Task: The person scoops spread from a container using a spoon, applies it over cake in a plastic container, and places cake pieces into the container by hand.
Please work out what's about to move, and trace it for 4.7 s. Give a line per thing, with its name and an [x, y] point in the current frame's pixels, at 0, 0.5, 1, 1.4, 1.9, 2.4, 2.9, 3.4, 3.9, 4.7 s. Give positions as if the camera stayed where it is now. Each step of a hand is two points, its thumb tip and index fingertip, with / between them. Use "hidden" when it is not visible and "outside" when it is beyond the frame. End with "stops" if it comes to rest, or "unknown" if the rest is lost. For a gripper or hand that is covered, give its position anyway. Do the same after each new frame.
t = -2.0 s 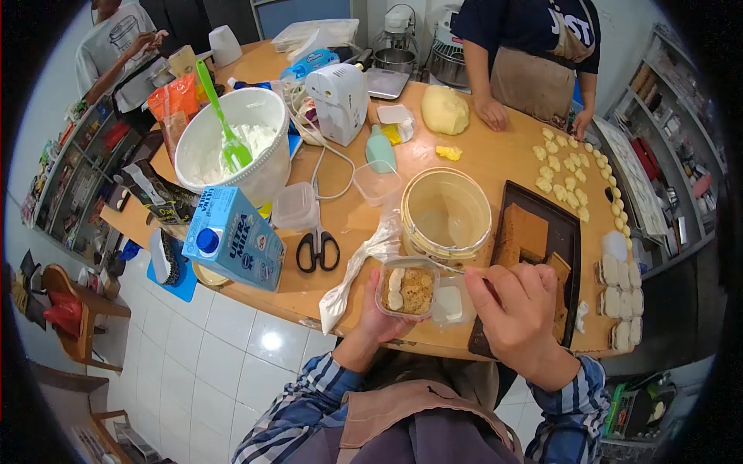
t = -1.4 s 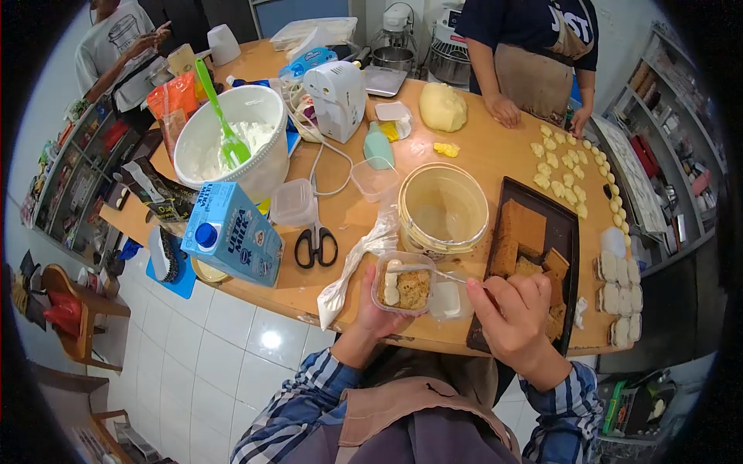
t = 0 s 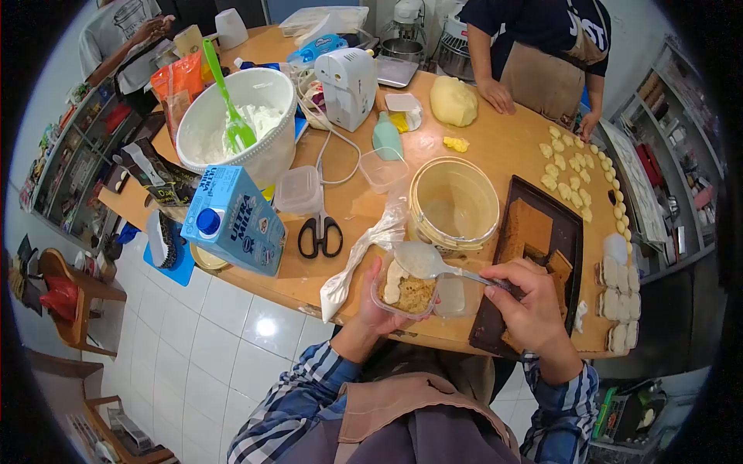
small clear plastic container of cake: [405, 289] [408, 280] [409, 274] [413, 273] [418, 271] [418, 270] [418, 271] [418, 271] [414, 271] [407, 265]
metal spoon: [453, 270] [459, 253] [481, 206] [463, 220] [458, 215] [486, 199] [499, 201] [495, 203] [489, 204] [486, 205]
left hand: [367, 256]/[428, 259] [369, 255]/[425, 255] [368, 251]/[426, 253] [377, 253]/[425, 253] [383, 252]/[428, 252] [382, 253]/[427, 251] [382, 253]/[432, 255] [385, 252]/[432, 255] [378, 252]/[431, 259] [369, 248]/[420, 248]
right hand: [491, 291]/[485, 275] [496, 278]/[489, 263] [498, 209]/[499, 207] [478, 214]/[476, 210] [487, 218]/[483, 210] [521, 217]/[519, 211] [532, 221]/[530, 214] [531, 225]/[530, 218] [523, 225]/[521, 214] [517, 221]/[514, 215]

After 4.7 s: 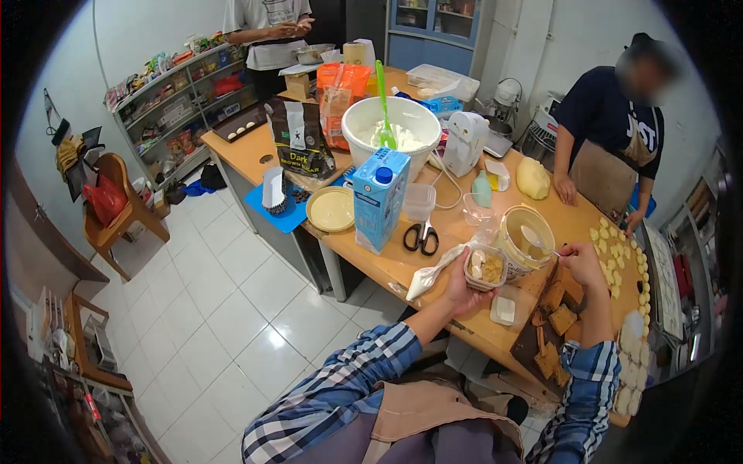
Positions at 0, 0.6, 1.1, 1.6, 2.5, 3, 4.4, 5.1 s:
small clear plastic container of cake: [485, 268] [485, 267] [483, 268] [485, 273] [443, 301] [352, 281] [267, 246] [460, 275]
left hand: [464, 247]/[496, 259] [467, 247]/[497, 255] [458, 247]/[492, 255] [461, 255]/[491, 260] [408, 277]/[450, 279] [312, 276]/[358, 257] [242, 246]/[271, 228] [431, 257]/[460, 256]
right hand: [562, 261]/[561, 257] [561, 266]/[558, 264] [558, 267]/[558, 264] [556, 262]/[557, 259] [560, 255]/[559, 253] [553, 247]/[552, 246] [554, 247]/[554, 245] [542, 241]/[542, 241]

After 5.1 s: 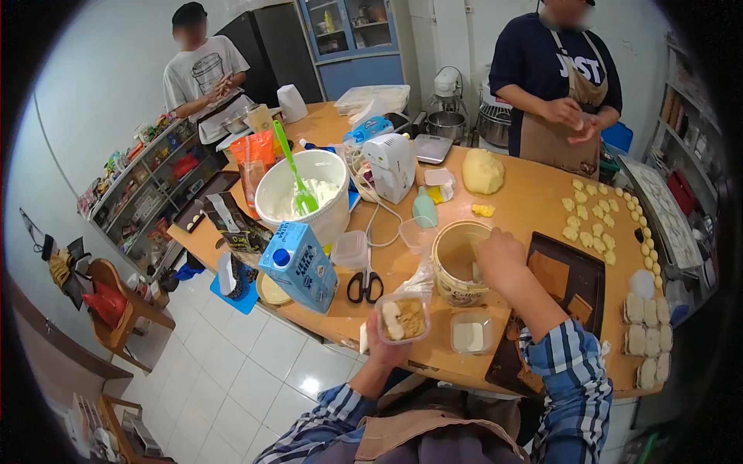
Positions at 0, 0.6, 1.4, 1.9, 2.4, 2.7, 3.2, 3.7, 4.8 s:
small clear plastic container of cake: [402, 319] [414, 318] [432, 291] [444, 282] [446, 280] [450, 279] [460, 276] [480, 293] [547, 341]
metal spoon: [477, 269] [474, 258] [506, 227] [513, 219] [516, 220] [519, 217] [514, 227] [523, 273] [599, 328]
left hand: [363, 312]/[400, 298] [379, 309]/[411, 296] [392, 280]/[440, 272] [402, 270]/[451, 265] [405, 269]/[454, 263] [409, 268]/[457, 260] [417, 264]/[468, 259] [435, 271]/[492, 274] [519, 310]/[555, 319]
right hand: [486, 255]/[488, 253] [497, 259]/[495, 256] [543, 237]/[541, 230] [551, 228]/[546, 223] [553, 229]/[549, 223] [555, 227]/[551, 221] [558, 235]/[552, 229] [574, 279]/[565, 269] [625, 368]/[631, 340]

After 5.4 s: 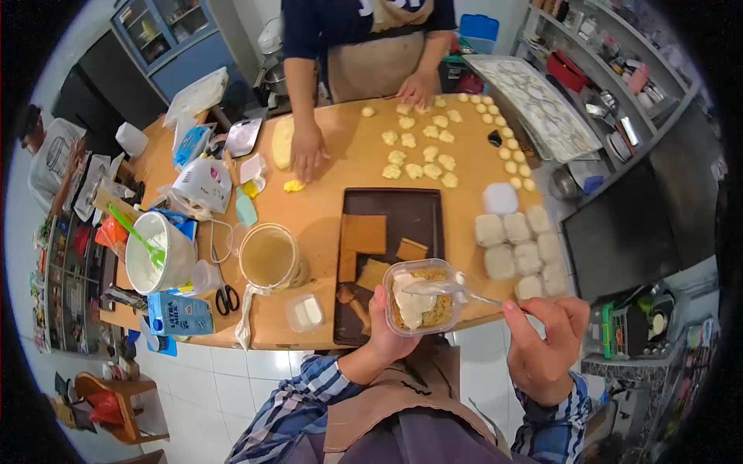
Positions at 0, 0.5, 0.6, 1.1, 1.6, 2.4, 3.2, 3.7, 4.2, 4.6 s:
small clear plastic container of cake: [421, 297] [555, 311] [564, 306] [553, 251] [575, 233] [603, 248] [599, 257] [602, 263] [607, 263] [608, 264]
metal spoon: [464, 292] [619, 316] [624, 312] [609, 247] [618, 218] [641, 234] [642, 247] [648, 253] [650, 259] [645, 256]
left hand: [370, 287]/[422, 268] [524, 296]/[552, 278] [541, 290]/[563, 271] [534, 242]/[544, 224] [565, 229]/[559, 211] [591, 247]/[597, 227] [581, 244]/[605, 234] [584, 257]/[599, 239] [589, 255]/[609, 237] [591, 252]/[613, 242]
right hand: [521, 335]/[511, 307] [639, 357]/[650, 333] [640, 354]/[653, 328] [635, 297]/[643, 263] [644, 248]/[647, 231] [655, 249]/[658, 237] [657, 254]/[658, 245] [662, 256]/[665, 248] [663, 260]/[666, 252] [659, 256]/[661, 249]

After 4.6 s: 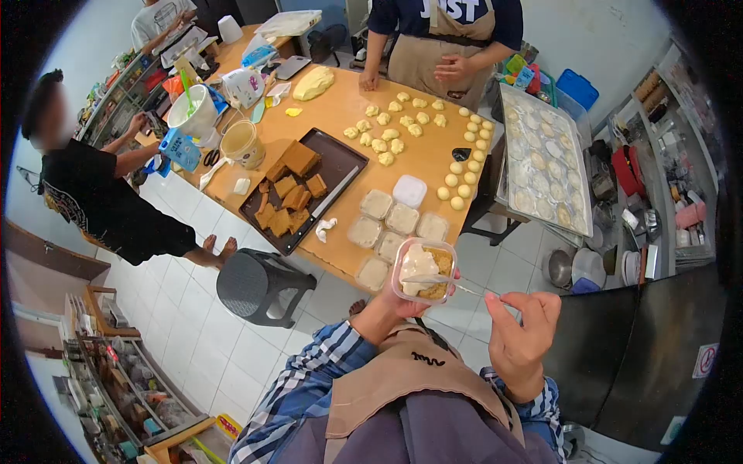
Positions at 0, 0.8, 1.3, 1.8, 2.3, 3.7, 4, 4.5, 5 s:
small clear plastic container of cake: [424, 271] [424, 265] [430, 269] [432, 274] [443, 281] [458, 298] [447, 295] [413, 295] [348, 285]
metal spoon: [454, 283] [453, 288] [466, 287] [473, 278] [479, 276] [492, 289] [480, 298] [448, 294] [371, 285]
left hand: [406, 239]/[448, 254] [390, 233]/[435, 234] [400, 235]/[439, 238] [410, 249]/[445, 255] [425, 254]/[464, 270] [445, 269]/[481, 287] [427, 265]/[461, 272] [383, 269]/[423, 266] [314, 265]/[349, 257]
right hand: [497, 317]/[492, 298] [491, 314]/[487, 301] [506, 314]/[503, 301] [516, 305]/[509, 290] [519, 300]/[513, 285] [527, 317]/[522, 301] [521, 327]/[515, 311] [492, 313]/[487, 303] [406, 297]/[399, 288]

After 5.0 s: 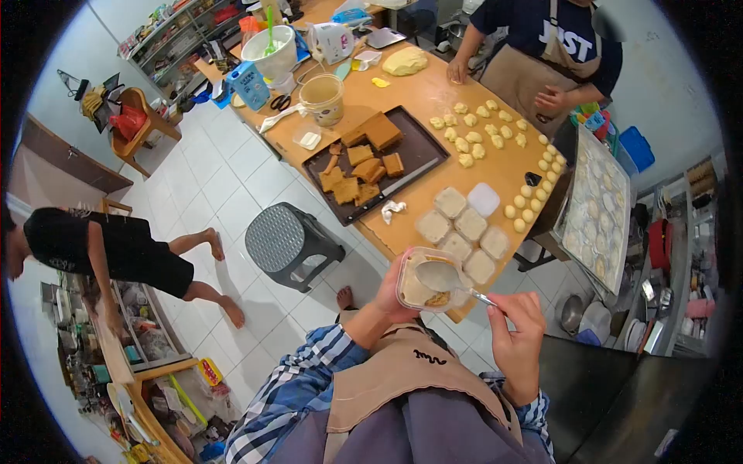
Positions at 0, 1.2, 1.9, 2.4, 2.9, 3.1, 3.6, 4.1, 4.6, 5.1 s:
small clear plastic container of cake: [428, 280] [330, 212] [327, 195] [270, 147] [250, 154] [246, 154] [256, 141] [289, 102] [298, 91] [305, 89]
metal spoon: [468, 289] [344, 203] [344, 187] [318, 107] [322, 104] [323, 103] [326, 102] [329, 68] [327, 54] [317, 61]
left hand: [398, 250]/[438, 252] [315, 187]/[344, 193] [316, 168]/[344, 177] [257, 134]/[277, 130] [239, 146]/[255, 139] [235, 147]/[251, 140] [243, 133]/[260, 127] [274, 98]/[294, 92] [283, 86]/[303, 83] [289, 85]/[309, 82]
right hand: [496, 308]/[495, 299] [368, 215]/[366, 204] [366, 202]/[365, 192] [329, 116]/[331, 115] [331, 97]/[335, 100] [329, 100]/[333, 103] [334, 104]/[337, 103] [341, 70]/[345, 70] [338, 55]/[343, 54] [331, 59]/[334, 57]

